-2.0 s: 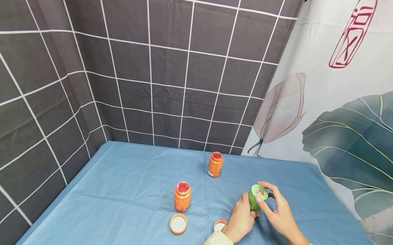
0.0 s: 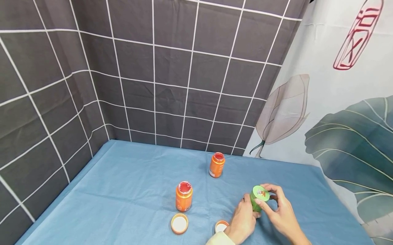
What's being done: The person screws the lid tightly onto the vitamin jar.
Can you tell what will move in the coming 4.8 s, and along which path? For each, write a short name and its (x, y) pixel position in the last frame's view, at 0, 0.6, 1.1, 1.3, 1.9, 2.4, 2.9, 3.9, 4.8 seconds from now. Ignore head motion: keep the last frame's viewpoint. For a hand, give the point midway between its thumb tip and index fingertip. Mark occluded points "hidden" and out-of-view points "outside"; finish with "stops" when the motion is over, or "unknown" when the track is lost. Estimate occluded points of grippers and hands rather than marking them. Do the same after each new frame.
orange vitamin jar: (217, 165) (217, 165) (217, 165) (217, 165) (218, 163) (220, 161) (219, 161) (220, 181) (222, 196)
gray-topped orange lid: (222, 228) (222, 228) (222, 228) (222, 228) (222, 228) (221, 234) (224, 238) (235, 231) (235, 209)
left hand: (259, 207) (260, 208) (242, 193) (230, 176) (222, 166) (221, 160) (221, 160) (223, 182) (227, 198)
right hand: (264, 196) (263, 196) (265, 192) (261, 199) (230, 227) (222, 235) (222, 240) (231, 234) (234, 206)

